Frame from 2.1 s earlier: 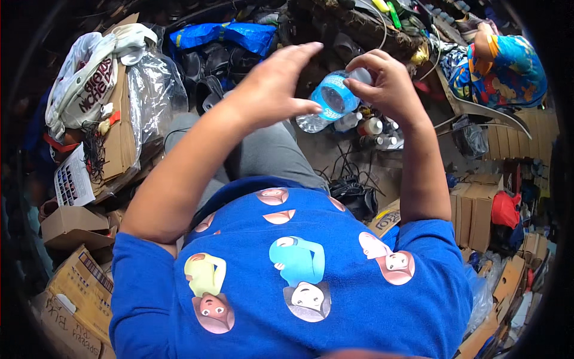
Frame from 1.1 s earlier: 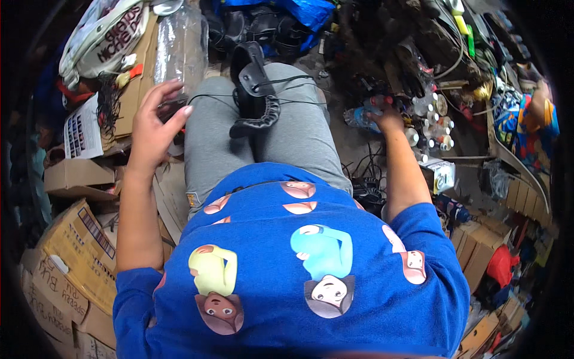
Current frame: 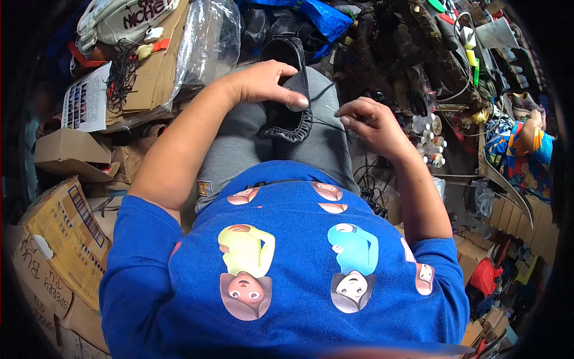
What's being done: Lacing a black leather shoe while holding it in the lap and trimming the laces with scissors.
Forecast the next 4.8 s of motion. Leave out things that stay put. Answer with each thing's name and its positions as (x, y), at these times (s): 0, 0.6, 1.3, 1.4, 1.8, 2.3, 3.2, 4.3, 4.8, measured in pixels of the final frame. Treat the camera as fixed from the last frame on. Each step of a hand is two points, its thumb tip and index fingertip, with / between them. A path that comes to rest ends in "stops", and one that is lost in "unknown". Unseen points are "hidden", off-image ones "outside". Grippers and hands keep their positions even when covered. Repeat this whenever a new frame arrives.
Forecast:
black thread with needles: (326, 123) (316, 110) (321, 107) (320, 107) (322, 107) (323, 107) (321, 104) (302, 104) (292, 95)
left hand: (300, 102)/(297, 94) (293, 102)/(296, 89) (306, 96)/(313, 91) (307, 95)/(315, 91) (305, 99)/(315, 95) (307, 99)/(317, 94) (302, 98)/(312, 94) (125, 47)/(135, 33) (272, 105)/(278, 99)
right hand: (341, 123)/(344, 121) (329, 117)/(319, 106) (327, 112)/(327, 107) (329, 112)/(327, 107) (331, 111)/(330, 105) (327, 108)/(328, 105) (329, 109)/(326, 105) (329, 111)/(318, 100) (337, 108)/(320, 99)

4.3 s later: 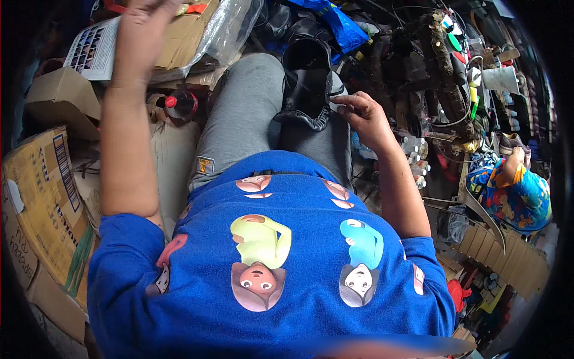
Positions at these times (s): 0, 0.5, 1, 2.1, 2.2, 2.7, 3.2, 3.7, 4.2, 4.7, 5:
black thread with needles: (325, 100) (312, 91) (321, 97) (323, 97) (323, 97) (327, 101) (326, 100) (325, 98) (327, 102) (337, 105) (342, 98)
left hand: outside (292, 95)/(299, 91) (299, 91)/(310, 89) (298, 91)/(308, 90) (297, 91)/(309, 89) (300, 94)/(309, 94) (303, 98)/(308, 94) (305, 99)/(313, 94) (318, 99)/(320, 92) (308, 93)/(312, 93) (311, 97)/(314, 96)
right hand: (341, 113)/(333, 101) (348, 113)/(336, 100) (347, 106)/(336, 98) (350, 108)/(338, 100) (350, 109)/(339, 100) (343, 108)/(335, 101) (337, 111)/(331, 101) (336, 111)/(332, 102) (330, 102)/(333, 102) (343, 115)/(346, 112) (358, 94)/(360, 91)

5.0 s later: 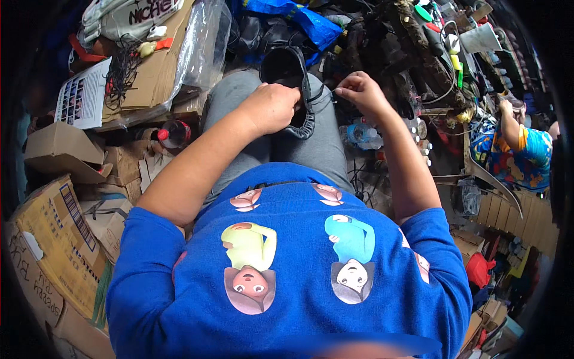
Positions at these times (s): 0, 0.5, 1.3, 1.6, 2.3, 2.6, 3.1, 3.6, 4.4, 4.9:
black thread with needles: (323, 98) (308, 101) (307, 103) (309, 103) (311, 103) (312, 103) (312, 100) (311, 102) (307, 101) (310, 90)
left hand: (291, 105)/(294, 103) (282, 107)/(288, 105) (171, 88)/(173, 94) (260, 96)/(264, 80) (300, 101)/(302, 91) (298, 99)/(303, 93) (295, 95)/(303, 89) (297, 94)/(305, 90) (292, 107)/(298, 105) (299, 95)/(309, 92)
right hand: (338, 90)/(340, 86) (322, 107)/(321, 107) (410, 84)/(404, 87) (349, 100)/(345, 92) (319, 109)/(317, 102) (318, 108)/(317, 102) (318, 106)/(318, 101) (315, 108)/(315, 102) (326, 110)/(318, 109) (318, 102)/(318, 106)

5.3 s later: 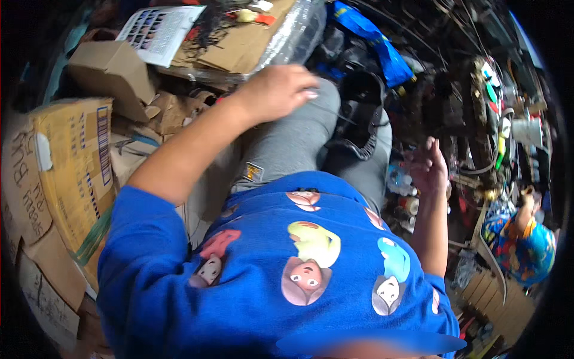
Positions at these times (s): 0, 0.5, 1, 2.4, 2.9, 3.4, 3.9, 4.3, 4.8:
black thread with needles: (345, 118) (358, 136) (372, 141) (354, 122) (367, 130) (374, 139) (371, 133) (367, 127) (359, 120)
left hand: (314, 96)/(314, 88) (276, 103)/(268, 99) (373, 134)/(371, 106) (330, 110)/(342, 108) (349, 123)/(357, 122) (348, 121)/(355, 118) (360, 134)/(367, 123) (350, 126)/(348, 123) (322, 101)/(322, 100)
right hand: (437, 143)/(432, 150) (385, 161)/(385, 164) (375, 145)/(382, 149) (382, 138)/(366, 104) (386, 148)/(386, 119) (380, 146)/(382, 139) (373, 137)/(374, 131) (387, 126)/(379, 127) (444, 117)/(437, 120)

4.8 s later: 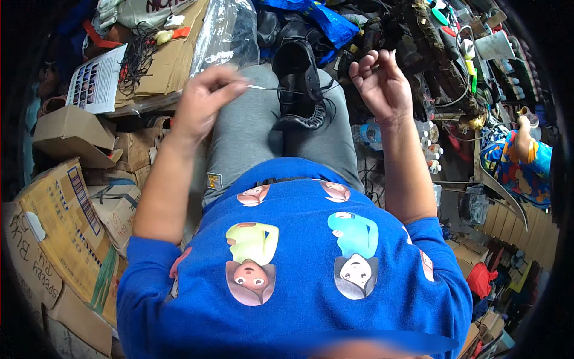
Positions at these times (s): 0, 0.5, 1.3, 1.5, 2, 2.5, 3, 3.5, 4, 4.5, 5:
black leather shoe: (299, 83) (299, 83) (308, 83) (321, 59) (291, 91) (237, 116) stops
black thread with needles: (291, 91) (303, 99) (260, 117) (285, 97) (312, 58) (267, 73) (240, 85) (236, 89) (235, 87) (237, 83) (241, 84)
left hand: (249, 87)/(250, 86) (217, 122)/(208, 122) (303, 65)/(323, 74) (318, 36)/(334, 28) (273, 53)/(288, 15) (215, 87)/(223, 78) (217, 85)/(222, 85) (216, 86)/(221, 84) (224, 88)/(222, 91) (220, 84)/(227, 80) (225, 86)/(230, 80)
right hand: (392, 56)/(384, 61) (375, 104)/(386, 109) (389, 121)/(394, 108) (401, 116)/(404, 103) (325, 75)/(323, 69) (441, 82)/(421, 56) (254, 93)/(248, 81) (244, 96)/(242, 90) (239, 91)/(240, 87) (245, 93)/(245, 87) (246, 92)/(241, 81)

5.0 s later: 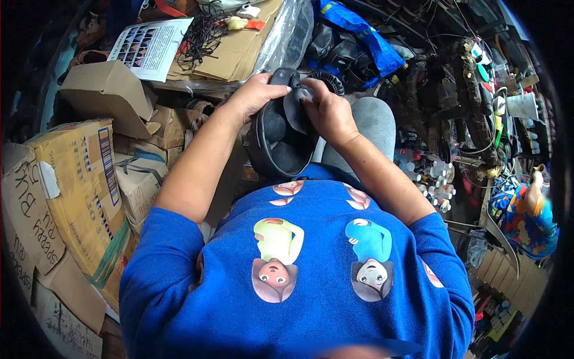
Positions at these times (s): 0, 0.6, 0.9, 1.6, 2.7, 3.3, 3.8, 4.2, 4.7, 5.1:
black leather shoe: (287, 121) (295, 118) (298, 116) (295, 123) (362, 117) (371, 116) (366, 116) (356, 120) (347, 113) (348, 100)
black thread with needles: (301, 92) (306, 93) (306, 92) hidden hidden hidden (382, 141) (397, 143) (369, 150) (370, 117)
left hand: (287, 90)/(291, 86) (298, 93)/(302, 86) (298, 92)/(302, 85) (300, 94)/(296, 87) (376, 104)/(384, 115) (380, 128)/(397, 97) (378, 129)/(375, 114) (369, 136)/(362, 124) (355, 129)/(354, 112) (365, 104)/(361, 94)
right hand: (307, 101)/(304, 90) (322, 104)/(311, 97) (323, 100)/(312, 96) (316, 97)/(311, 92) (426, 123)/(422, 119) (385, 145)/(385, 142) (392, 157)/(389, 153) (448, 151)/(439, 149) (413, 187)/(410, 187) (376, 121)/(376, 118)

